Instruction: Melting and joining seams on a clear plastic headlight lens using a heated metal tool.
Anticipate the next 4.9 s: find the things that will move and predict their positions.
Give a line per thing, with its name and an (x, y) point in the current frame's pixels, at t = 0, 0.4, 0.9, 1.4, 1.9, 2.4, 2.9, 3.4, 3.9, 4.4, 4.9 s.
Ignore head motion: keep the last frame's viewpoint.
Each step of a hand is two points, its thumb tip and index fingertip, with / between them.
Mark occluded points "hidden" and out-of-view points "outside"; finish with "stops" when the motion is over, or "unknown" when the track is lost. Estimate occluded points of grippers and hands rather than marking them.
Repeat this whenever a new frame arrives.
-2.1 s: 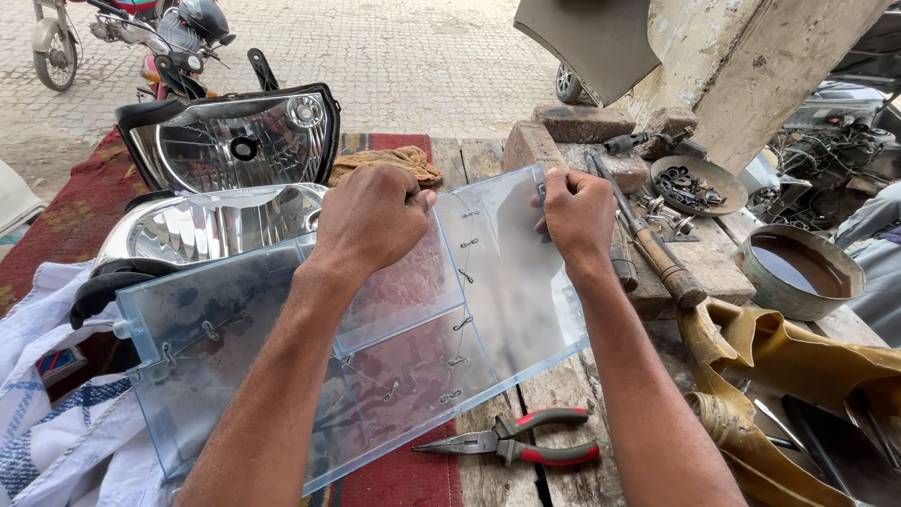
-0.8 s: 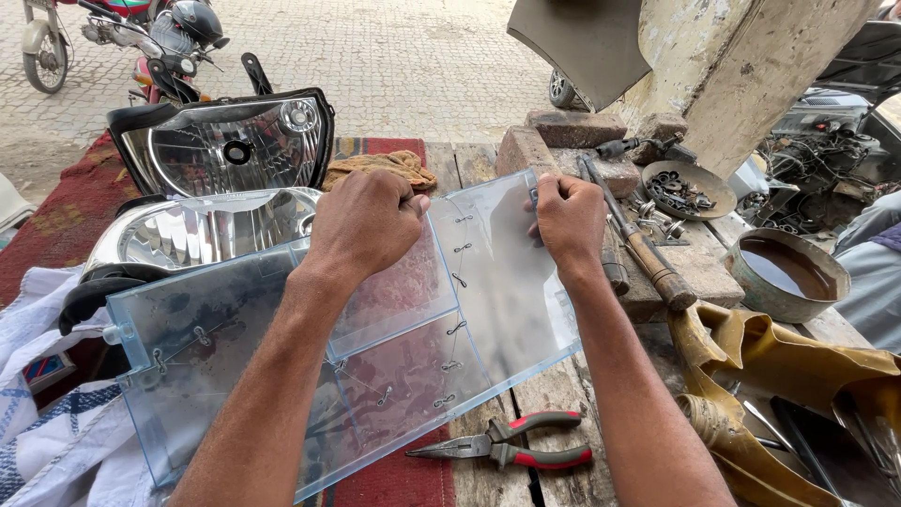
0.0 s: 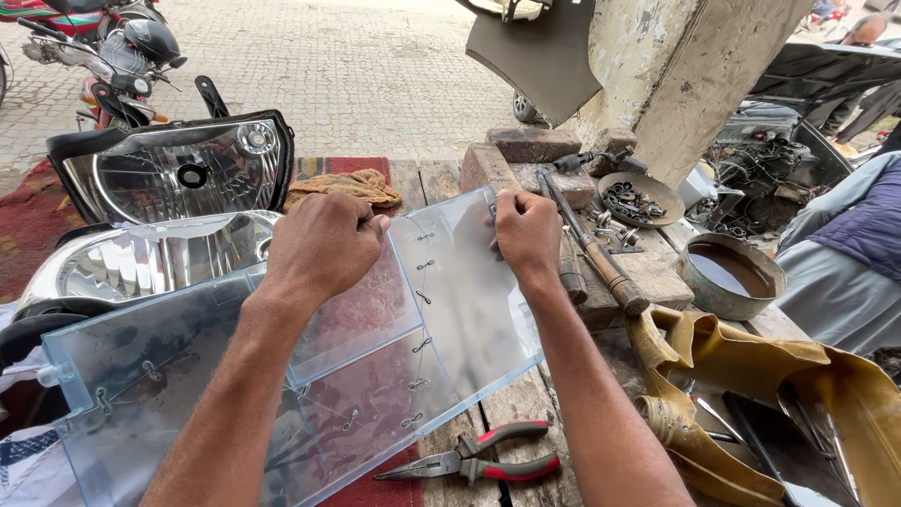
clear blue-edged plastic panel: (318, 356) (308, 358) (306, 356) (307, 355) (308, 356) (312, 354) (324, 356) (303, 351) (303, 351) (284, 360) (276, 362)
long metal soldering rod with wooden handle: (586, 242) (586, 242) (586, 242) (586, 242) (586, 242) (586, 242) (586, 242) (590, 251) (594, 247) (588, 210) (571, 271)
left hand: (381, 222)/(374, 241) (378, 222)/(373, 238) (376, 222)/(374, 238) (376, 223)/(374, 236) (375, 221)/(373, 238) (377, 222)/(375, 237) (378, 222)/(371, 242) (350, 208)/(347, 239) (349, 209)/(344, 241) (313, 213)/(259, 248) (318, 217)/(257, 252)
right hand: (499, 197)/(482, 217) (498, 197)/(481, 218) (497, 199)/(483, 220) (498, 199)/(482, 219) (497, 199)/(483, 218) (498, 198)/(483, 218) (512, 192)/(505, 200) (600, 242)/(603, 240) (585, 241)/(603, 239) (572, 226)/(586, 204) (571, 293)/(569, 257)

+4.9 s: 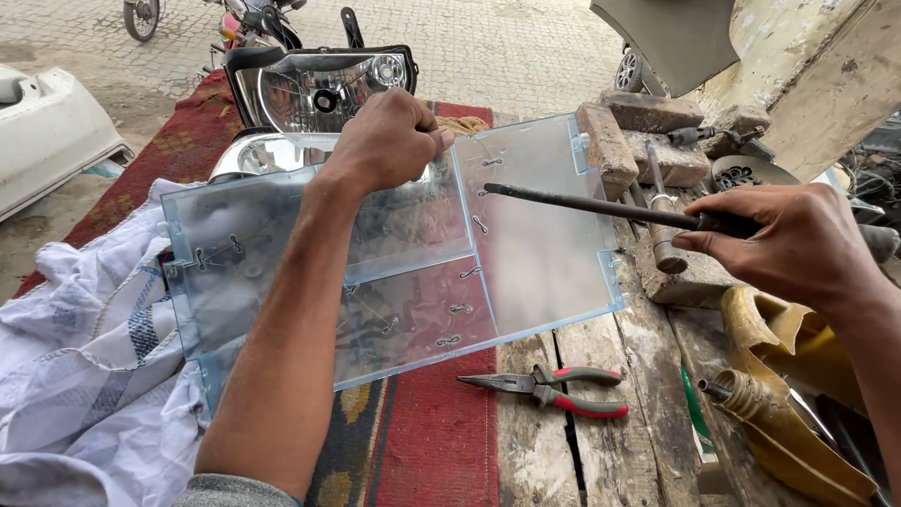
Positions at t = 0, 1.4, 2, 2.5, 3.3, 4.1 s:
clear blue-edged plastic panel: (397, 258) (398, 260) (436, 272) (433, 270) (419, 264) (416, 260)
long metal soldering rod with wooden handle: (690, 221) (690, 246) (743, 278) (737, 281) (709, 277) (711, 269)
left hand: (449, 138)/(401, 157) (456, 140)/(413, 159) (516, 163)/(474, 174) (506, 160)/(463, 169) (485, 155)/(442, 161) (486, 150)/(441, 162)
right hand: (682, 246)/(686, 211) (675, 271)/(671, 241) (733, 298)/(734, 266) (725, 299)/(725, 269) (701, 294)/(699, 264) (702, 283)/(701, 256)

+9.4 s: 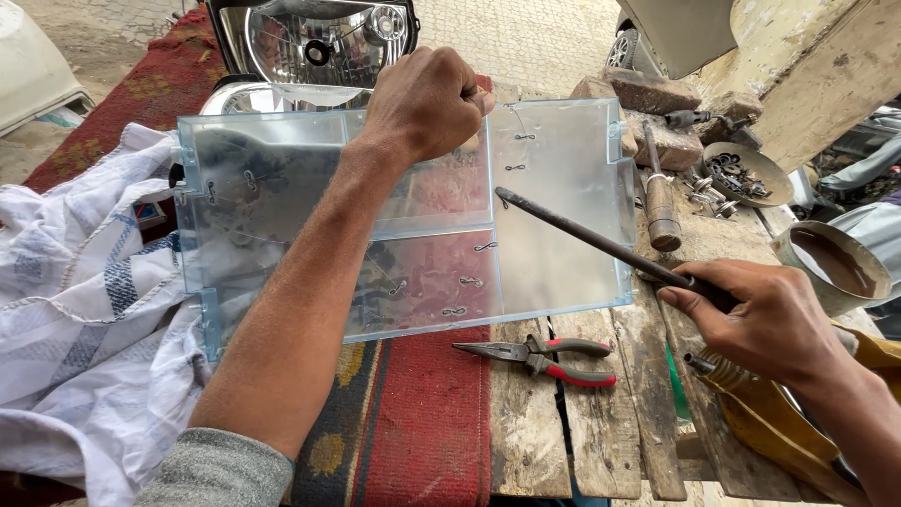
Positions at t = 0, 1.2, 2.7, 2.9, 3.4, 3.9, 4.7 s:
long metal soldering rod with wooden handle: (679, 280) (693, 287) (678, 309) (671, 312) (679, 304) (665, 311) (660, 309)
left hand: (478, 109)/(437, 122) (486, 106)/(445, 122) (498, 112)/(447, 121) stops
right hand: (669, 301)/(669, 270) (684, 307)/(689, 278) (668, 329)/(672, 297) (660, 329)/(663, 299) (673, 321)/(673, 294) (657, 331)/(657, 302) (653, 325)/(653, 299)

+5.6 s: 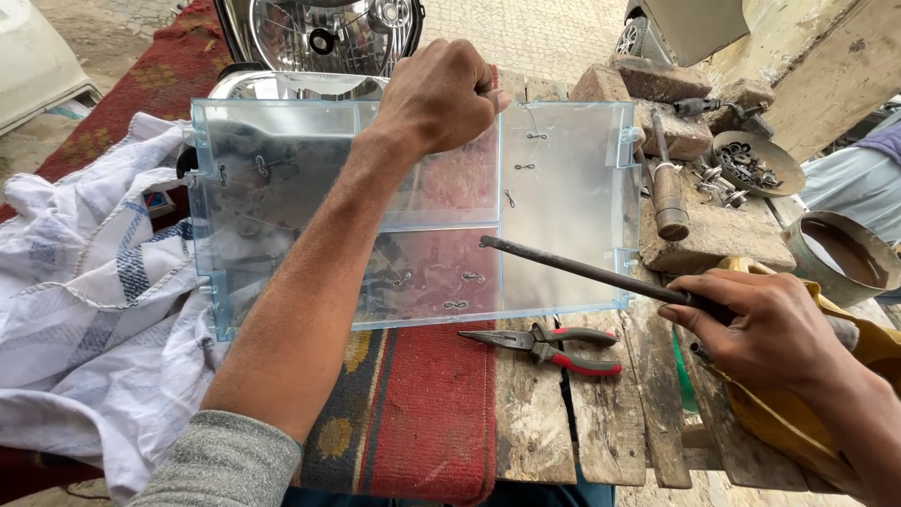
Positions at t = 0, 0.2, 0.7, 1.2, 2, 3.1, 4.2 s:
long metal soldering rod with wooden handle: (676, 297) (672, 300) (667, 297) (668, 293) (671, 293) (694, 293) (813, 227)
left hand: (490, 103)/(450, 103) (492, 106)/(453, 109) (496, 106)/(453, 112) (499, 97)/(452, 106) (488, 98)/(451, 105) (492, 101)/(448, 101) (500, 107)/(453, 124)
right hand: (670, 315)/(669, 288) (666, 320)/(665, 289) (661, 316)/(661, 286) (661, 312)/(662, 283) (664, 312)/(663, 283) (688, 317)/(688, 281) (783, 239)/(802, 211)

